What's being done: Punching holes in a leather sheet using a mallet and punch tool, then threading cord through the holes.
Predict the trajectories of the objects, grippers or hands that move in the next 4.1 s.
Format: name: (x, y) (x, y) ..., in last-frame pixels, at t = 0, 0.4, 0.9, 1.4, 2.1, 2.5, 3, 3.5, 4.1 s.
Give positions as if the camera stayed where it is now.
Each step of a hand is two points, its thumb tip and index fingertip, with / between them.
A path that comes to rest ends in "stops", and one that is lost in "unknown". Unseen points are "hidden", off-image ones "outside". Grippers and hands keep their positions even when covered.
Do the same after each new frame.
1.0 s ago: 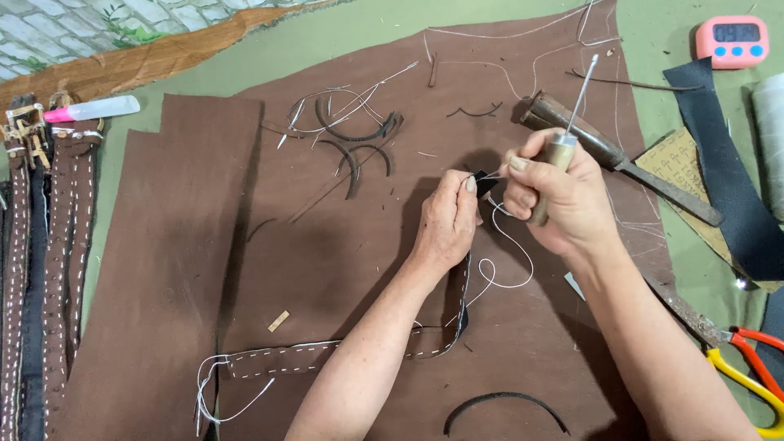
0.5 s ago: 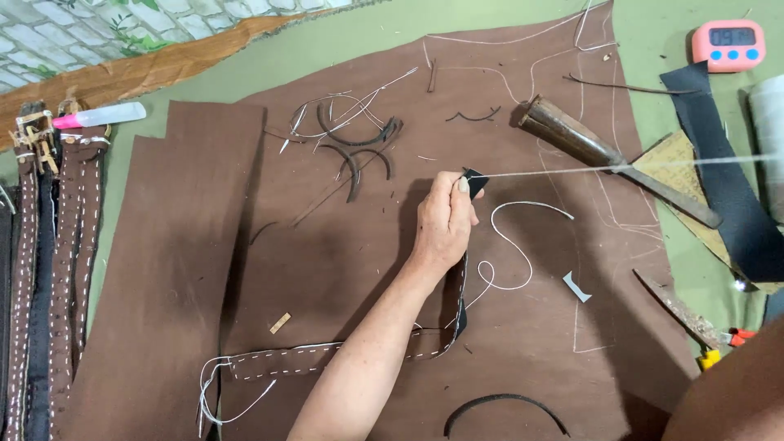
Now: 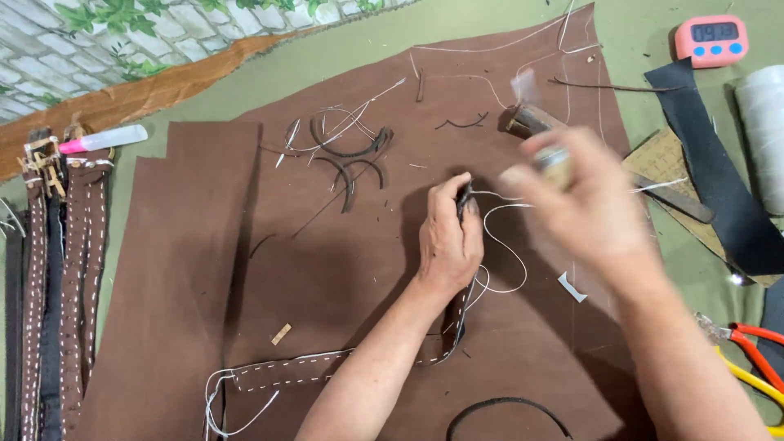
wooden-handled awl: (550, 158) (524, 163) (530, 162) (492, 223) (494, 222) (495, 224) (512, 244) (484, 238) hidden
needle with white thread: (497, 196) (489, 183) (478, 180) (466, 176) (471, 177) (474, 181) (476, 184) hidden hidden
left hand: (468, 206)/(465, 175) (485, 214)/(464, 172) (476, 190)/(474, 183) (463, 184)/(462, 182) (468, 188)/(466, 182) (468, 189)/(467, 181) (462, 195)/(469, 185) (470, 217)/(482, 209) (500, 249)/(503, 247)
right hand: (511, 183)/(526, 156) (493, 194)/(498, 168) (493, 183)/(505, 157) (507, 240)/(492, 213) (504, 236)/(491, 209) (509, 243)/(492, 206) (513, 235)/(493, 210) (478, 249)/(479, 219) (516, 209)/(495, 232)

